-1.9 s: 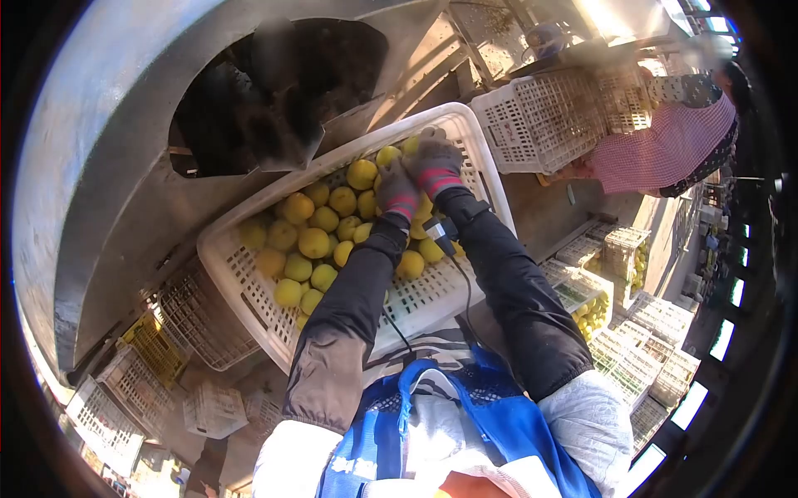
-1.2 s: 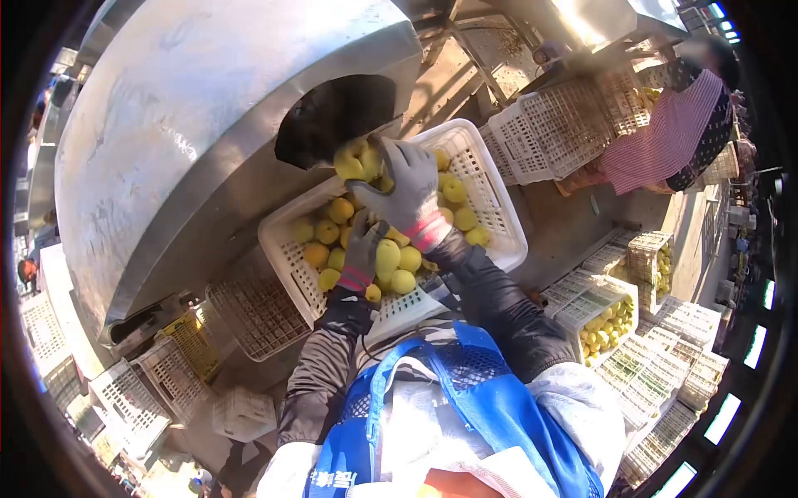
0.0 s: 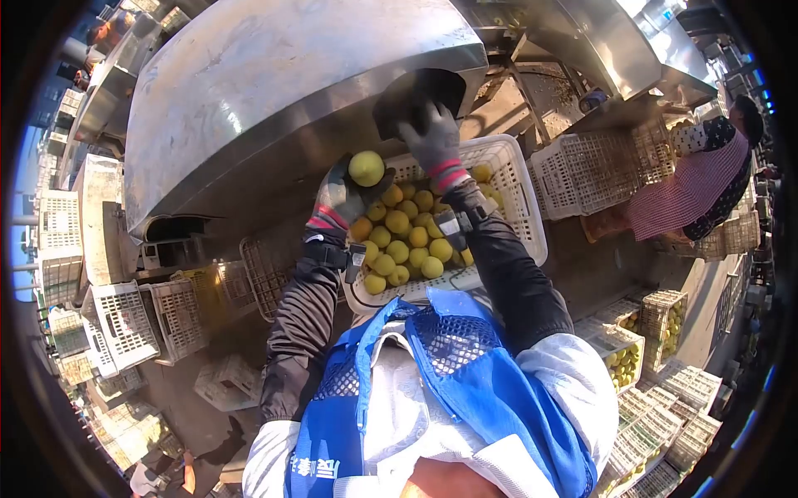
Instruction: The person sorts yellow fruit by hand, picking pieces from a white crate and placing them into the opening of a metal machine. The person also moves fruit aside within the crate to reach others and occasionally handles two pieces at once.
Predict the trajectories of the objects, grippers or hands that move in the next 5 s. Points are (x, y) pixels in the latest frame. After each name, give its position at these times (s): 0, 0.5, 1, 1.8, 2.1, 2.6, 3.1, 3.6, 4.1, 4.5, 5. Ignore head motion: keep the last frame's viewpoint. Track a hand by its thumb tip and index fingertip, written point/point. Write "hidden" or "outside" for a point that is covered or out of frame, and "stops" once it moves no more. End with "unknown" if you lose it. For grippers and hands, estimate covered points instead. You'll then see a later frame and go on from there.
yellow-green fruit: (367, 168) (410, 133) hidden hidden hidden hidden hidden hidden hidden hidden hidden
yellow fruit: hidden hidden hidden hidden hidden (452, 205) (415, 126) (399, 97) hidden hidden hidden
yellow fruit: hidden hidden hidden hidden hidden hidden hidden hidden (434, 224) (420, 146) hidden
left hand: (351, 157)/(368, 154) (341, 178)/(318, 177) (339, 216)/(333, 229) stops
right hand: (400, 130)/(415, 100) (399, 146)/(420, 116) (474, 199)/(489, 183) (405, 139)/(424, 113) (446, 155)/(460, 138) (447, 215)/(461, 200) (414, 145)/(434, 119) (413, 108)/(422, 92) (429, 235)/(435, 213) (404, 159)/(435, 137) (463, 191)/(470, 168)

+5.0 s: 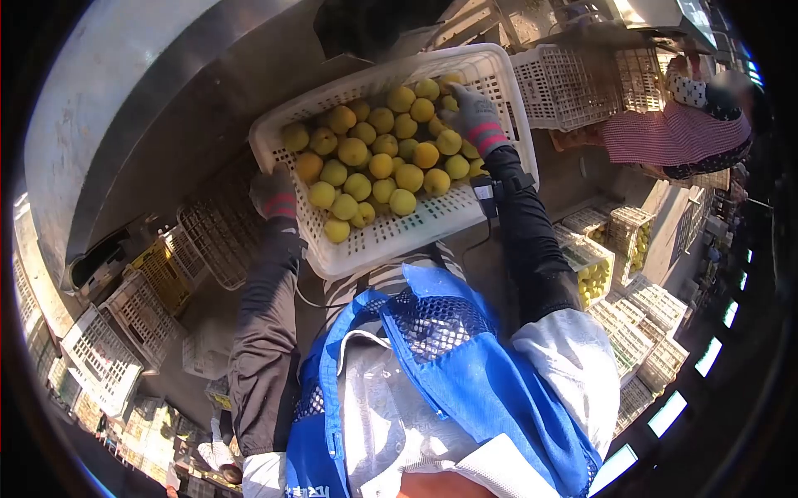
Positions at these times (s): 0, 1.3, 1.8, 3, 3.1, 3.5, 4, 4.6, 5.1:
orange-yellow fruit: (425, 154) (423, 153) (411, 100) hidden hidden hidden hidden hidden hidden
yellow fruit: hidden hidden hidden (402, 119) (402, 88) (376, 47) outside hidden hidden
yellow fruit: hidden hidden hidden hidden hidden hidden hidden (359, 136) (351, 7)
right hand: (438, 111)/(446, 82) (423, 153)/(427, 127) (414, 127)/(422, 77) (398, 141)/(420, 102) (396, 111)/(420, 65) (364, 74)/(397, 20) (364, 46)/(391, 6) (354, 154)/(367, 126) (356, 38)/(376, 5)

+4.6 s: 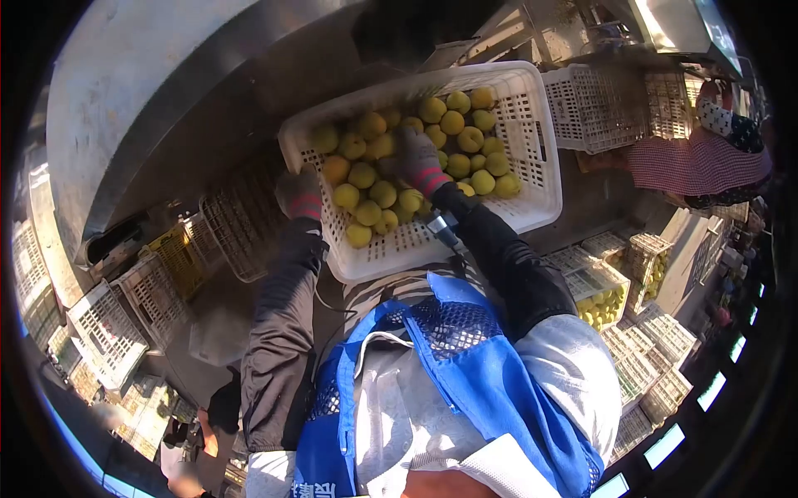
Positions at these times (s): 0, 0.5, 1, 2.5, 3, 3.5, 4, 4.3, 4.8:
yellow fruit: (388, 144) (388, 16) hidden hidden hidden hidden hidden hidden hidden
yellow fruit: hidden hidden hidden hidden hidden (417, 66) outside hidden hidden
yellow-green fruit: hidden hidden hidden hidden hidden (393, 108) (385, 95) (408, 75) hidden
left hand: (307, 165)/(300, 174) (310, 168)/(301, 178) (306, 166)/(300, 175) (361, 144)/(338, 130) (409, 132)/(395, 117) (381, 96)/(384, 88) (373, 97)/(381, 90) (381, 90)/(382, 80) (367, 199)/(366, 161)
right hand: (382, 161)/(397, 135) (392, 47)/(413, 16) (366, 132)/(378, 102) (394, 42)/(426, 4) (400, 154)/(418, 99) (422, 92)/(434, 39) (406, 73)/(428, 22) (404, 106)/(431, 54) (409, 136)/(424, 114)

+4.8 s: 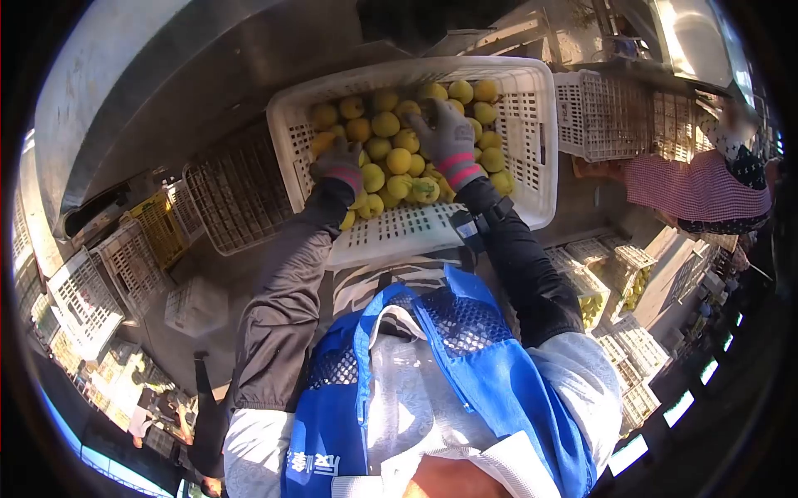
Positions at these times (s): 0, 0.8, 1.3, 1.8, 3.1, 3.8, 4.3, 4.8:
yellow fruit: (409, 112) (419, 103) (422, 39) outside hidden hidden hidden hidden
yellow fruit: hidden hidden (376, 106) (373, 85) hidden hidden hidden hidden
yellow-green fruit: hidden hidden (361, 147) (348, 138) (407, 63) hidden hidden hidden
blemished yellow-green fruit: (425, 190) (425, 190) (425, 190) (425, 190) (425, 190) (418, 190) (435, 80) outside
left hand: (354, 181)/(357, 142) (357, 166)/(363, 139) (360, 129)/(362, 110) (371, 127)/(362, 88) (355, 86)/(362, 78) (344, 154)/(340, 141) (367, 201)/(357, 180) (364, 198)/(360, 184)
right hand: (406, 122)/(424, 100) (418, 131)/(434, 80) (419, 62)/(447, 18) (417, 32)/outside (396, 94)/(426, 41) (421, 202)/(425, 177) (435, 102)/(445, 57) (419, 38)/(424, 20)

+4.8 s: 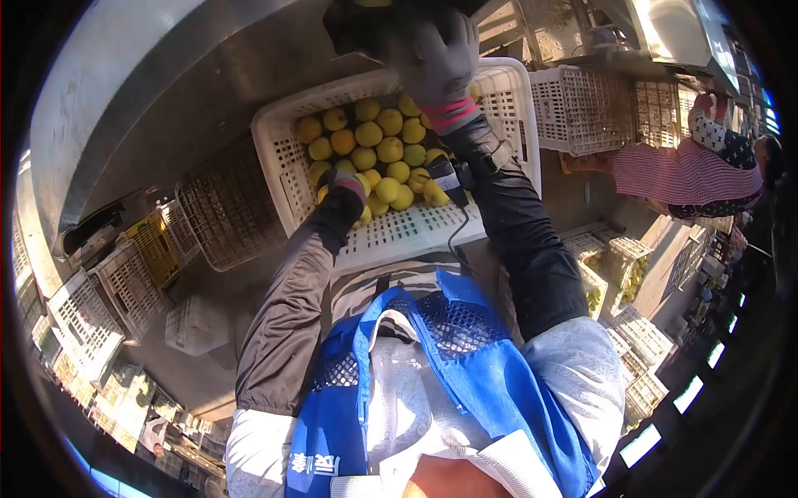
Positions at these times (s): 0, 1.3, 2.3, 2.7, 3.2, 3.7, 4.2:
yellow fruit: hidden (284, 214) (331, 120) outside hidden hidden hidden
yellow fruit: hidden hidden hidden hidden (432, 192) (416, 115) (382, 9)
yellow fruit: hidden hidden hidden hidden hidden (376, 135) (337, 96)
left hand: (352, 207)/(347, 194) (234, 163)/(291, 149) (344, 131)/(324, 94) (347, 154)/(339, 135) (393, 201)/(399, 176) (367, 141)/(375, 121) (296, 86)/(343, 89)
right hand: (388, 47)/(391, 29) (365, 20)/outside (339, 146)/(368, 73) (373, 20)/outside (428, 197)/(436, 178) (419, 136)/(427, 96) (370, 31)/(409, 2)

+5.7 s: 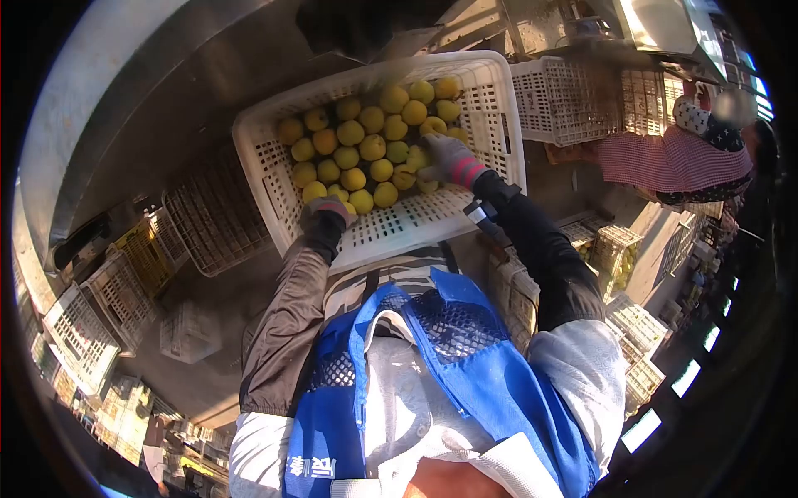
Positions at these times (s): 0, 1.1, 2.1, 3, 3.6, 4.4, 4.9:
yellow fruit: hidden (329, 173) (331, 100) hidden hidden hidden hidden
yellow fruit: hidden hidden hidden hidden (469, 161) outside hidden
yellow fruit: hidden hidden hidden hidden hidden (324, 89) (359, 30)
left hand: (356, 216)/(334, 207) (327, 115)/(354, 113) (349, 117)/(331, 71) (460, 183)/(462, 163) (449, 173)/(446, 142) (317, 101)/(325, 80) (336, 90)/(331, 71)
right hand: (426, 174)/(425, 149) (364, 155)/(373, 87) (330, 128)/(360, 63) (458, 180)/(470, 158) (471, 176)/(492, 143) (346, 28)/outside (353, 52)/(388, 13)

